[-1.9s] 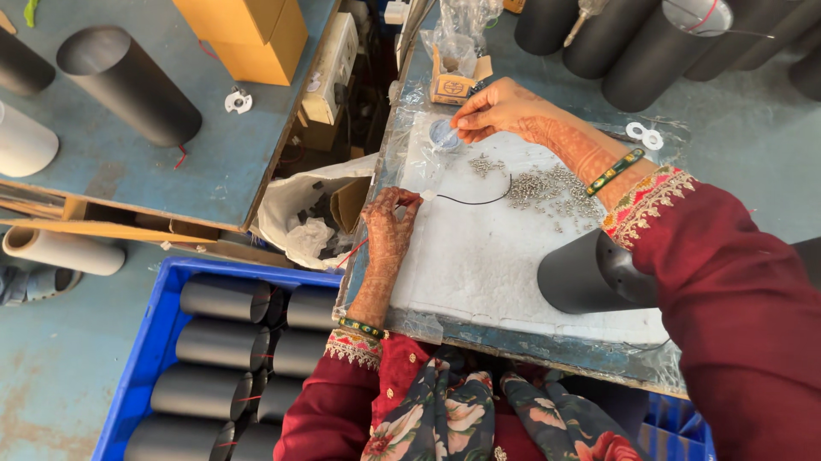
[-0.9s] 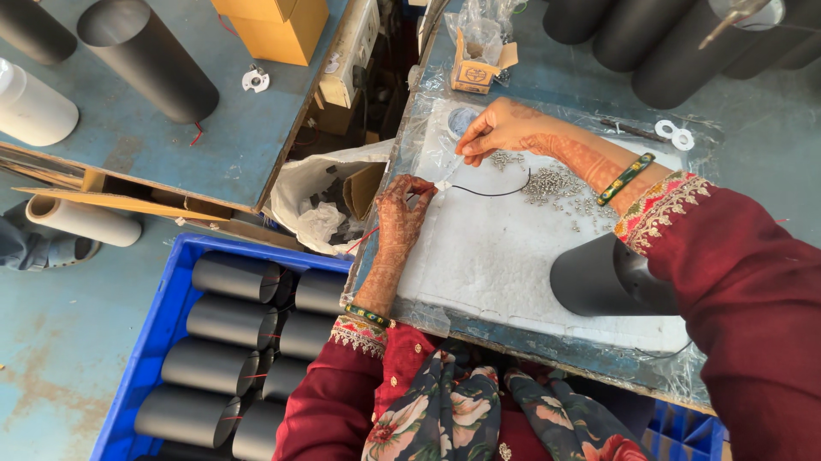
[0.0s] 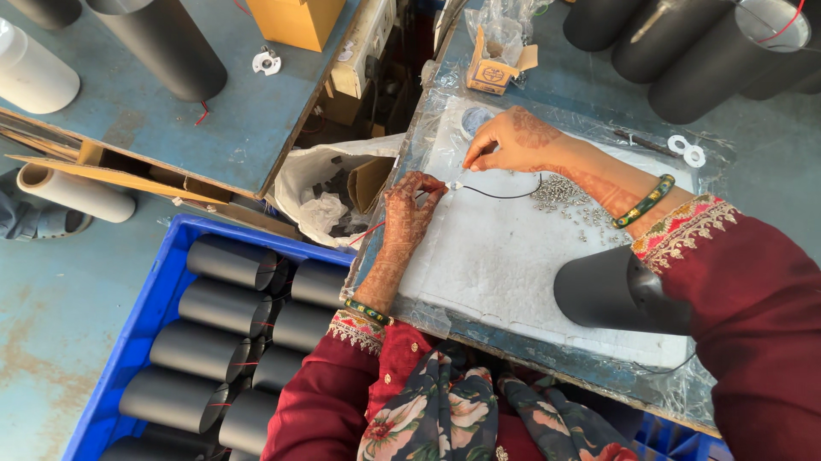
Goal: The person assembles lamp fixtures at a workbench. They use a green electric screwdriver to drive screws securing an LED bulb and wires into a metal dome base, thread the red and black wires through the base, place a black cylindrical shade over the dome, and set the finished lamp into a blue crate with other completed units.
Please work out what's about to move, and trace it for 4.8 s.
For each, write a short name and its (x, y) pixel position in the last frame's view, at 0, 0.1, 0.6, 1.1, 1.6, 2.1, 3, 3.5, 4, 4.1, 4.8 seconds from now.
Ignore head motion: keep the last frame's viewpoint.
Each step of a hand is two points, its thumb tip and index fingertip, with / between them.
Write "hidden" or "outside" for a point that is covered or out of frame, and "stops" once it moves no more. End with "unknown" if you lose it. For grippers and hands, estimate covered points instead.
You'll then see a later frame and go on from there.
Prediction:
right hand: (477, 171)/(468, 164) (480, 173)/(470, 165) (487, 176)/(478, 169) (484, 171)/(476, 165) (485, 175)/(475, 165) (484, 169)/(474, 161) (483, 158)/(477, 152) (480, 156)/(475, 149) (477, 158)/(473, 153) (480, 154)/(475, 148) (483, 151)/(479, 145)

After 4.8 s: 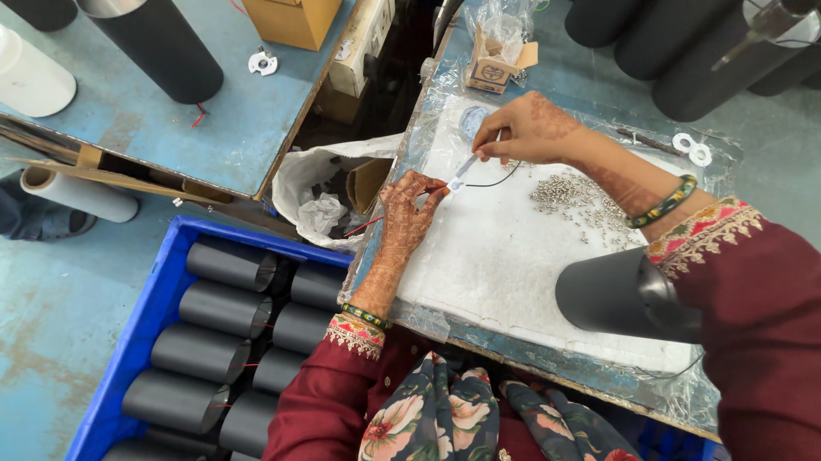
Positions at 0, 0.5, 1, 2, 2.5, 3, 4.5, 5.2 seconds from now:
LED chip with red and black wires: (457, 186) (455, 185) (456, 185) (456, 184) (446, 184) (545, 275) (735, 300) (744, 343)
small paste applicator strip: (467, 165) (462, 170) (467, 173) (487, 130) hidden hidden hidden hidden
left hand: (448, 195)/(444, 189) (448, 194)/(443, 188) (448, 194)/(444, 188) (448, 194)/(443, 189) (440, 193)/(436, 193) (513, 269)/(506, 264) (676, 280)/(686, 272) (673, 338)/(683, 324)
right hand: (481, 156)/(477, 149) (477, 159)/(471, 154) (480, 163)/(476, 159) (498, 130)/(498, 129) (515, 130)/(521, 99) (620, 308)/(619, 277) (744, 350)/(717, 334) (759, 384)/(730, 364)

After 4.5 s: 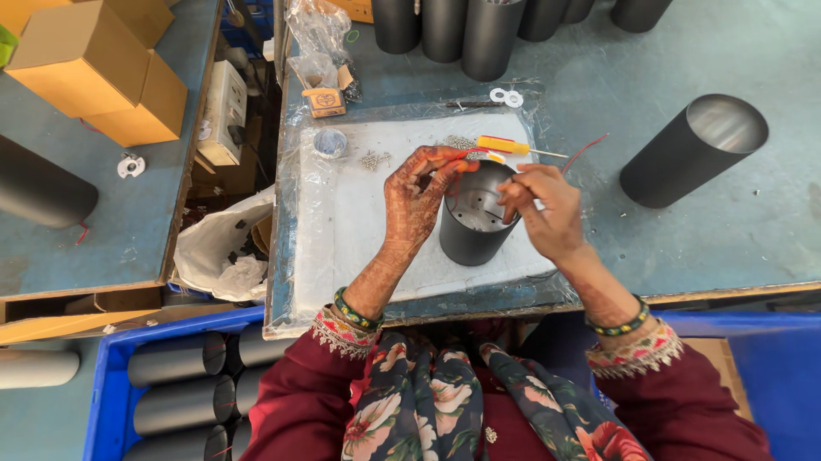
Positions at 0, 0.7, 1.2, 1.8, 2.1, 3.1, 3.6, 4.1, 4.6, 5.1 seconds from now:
LED chip with red and black wires: (495, 158) (505, 181) (505, 199) (498, 196) (498, 197) (475, 180) (464, 165) (460, 165) (461, 164) (466, 173)
left hand: (457, 162)/(461, 155) (464, 200)/(462, 185) (457, 203)/(458, 187) (454, 201)/(435, 174) (454, 200)/(437, 172) (459, 206)/(457, 189) (452, 199)/(452, 189) stops
right hand: (511, 186)/(506, 188) (522, 201)/(517, 203) (535, 203)/(540, 192) (536, 205)/(543, 195) (534, 208)/(541, 198) (523, 188)/(528, 175) (503, 173)/(505, 159) (500, 173)/(504, 162) (497, 169)/(500, 160) (498, 191)/(496, 180)

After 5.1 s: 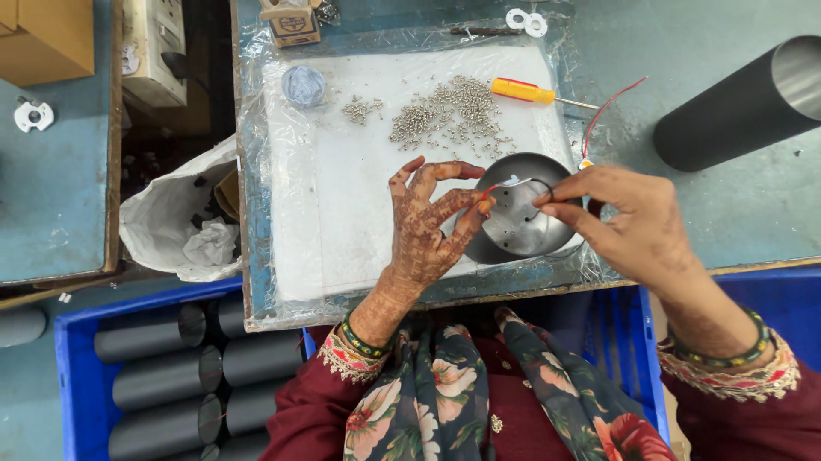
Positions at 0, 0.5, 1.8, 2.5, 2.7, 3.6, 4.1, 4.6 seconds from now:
LED chip with red and black wires: (512, 182) (528, 183) (524, 199) (526, 184) (529, 184) (516, 185) (516, 190) (521, 182)
left hand: (488, 209)/(486, 202) (493, 209)/(488, 192) (495, 208)/(494, 194) (498, 195)/(502, 185) (506, 201)/(506, 185) (516, 209)/(517, 173) (517, 216)/(519, 178) (522, 205)/(525, 169)
right hand: (552, 208)/(552, 194) (567, 215)/(575, 197) (556, 200)/(558, 193) (549, 190)/(551, 182) (550, 188)/(552, 179) (577, 217)/(573, 187) (561, 198)/(568, 183) (555, 205)/(565, 188)

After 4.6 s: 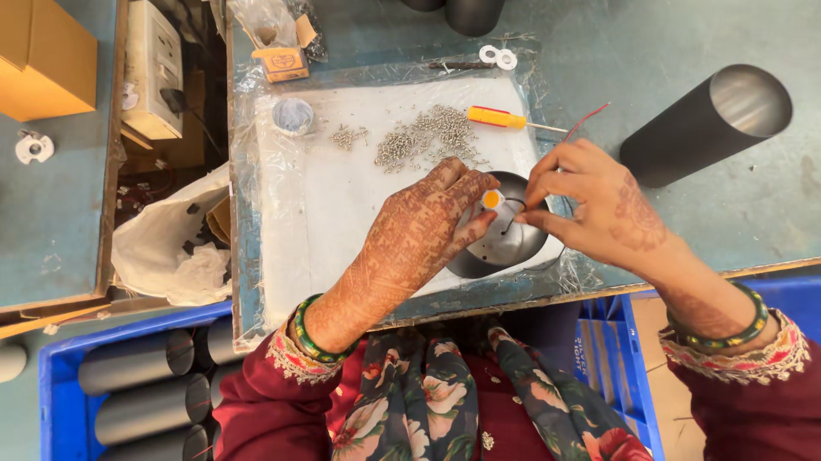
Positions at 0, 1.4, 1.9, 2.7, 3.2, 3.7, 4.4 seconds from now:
LED chip with red and black wires: (491, 200) (500, 218) hidden hidden hidden hidden hidden
black cylindrical lamp housing: (498, 227) (498, 227) (506, 260) (582, 360) (582, 361) (577, 350) (580, 369)
left hand: (491, 222)/(492, 188) (492, 237)/(493, 206) unknown
right hand: (525, 221)/(533, 205) (538, 249)/(539, 190) (473, 302)/(536, 219) (532, 397)/(600, 317) (533, 387)/(619, 327) (533, 386)/(604, 311) (533, 393)/(637, 343)

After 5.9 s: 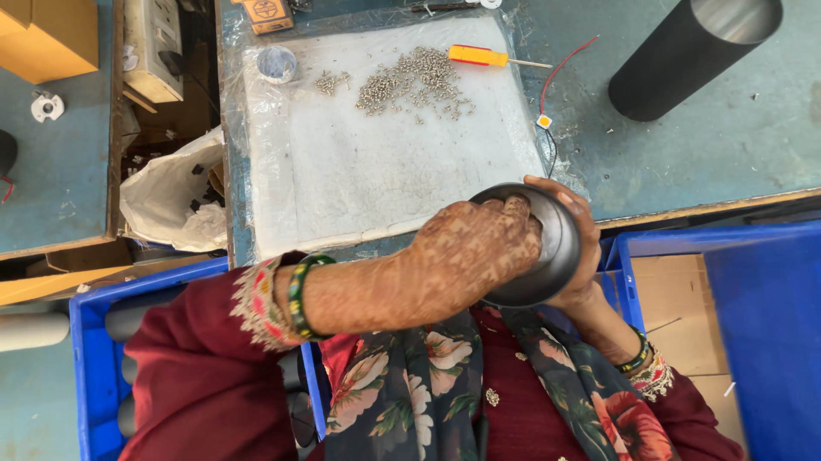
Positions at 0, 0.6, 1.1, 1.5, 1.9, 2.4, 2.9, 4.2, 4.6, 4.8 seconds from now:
LED chip with red and black wires: hidden hidden hidden hidden hidden hidden hidden hidden (504, 217) (511, 200)
black cylindrical lamp housing: (526, 246) (535, 246) (531, 249) (537, 247) (535, 240) (531, 247) (534, 248) (517, 232) (514, 209) (520, 188)
right hand: (493, 278)/(569, 199) (493, 278)/(577, 202) (492, 276)/(575, 201) (501, 279)/(584, 203) (492, 268)/(586, 198) (488, 269)/(578, 201) (493, 272)/(579, 202) (480, 274)/(562, 194) (485, 258)/(551, 178) (492, 239)/(551, 167)

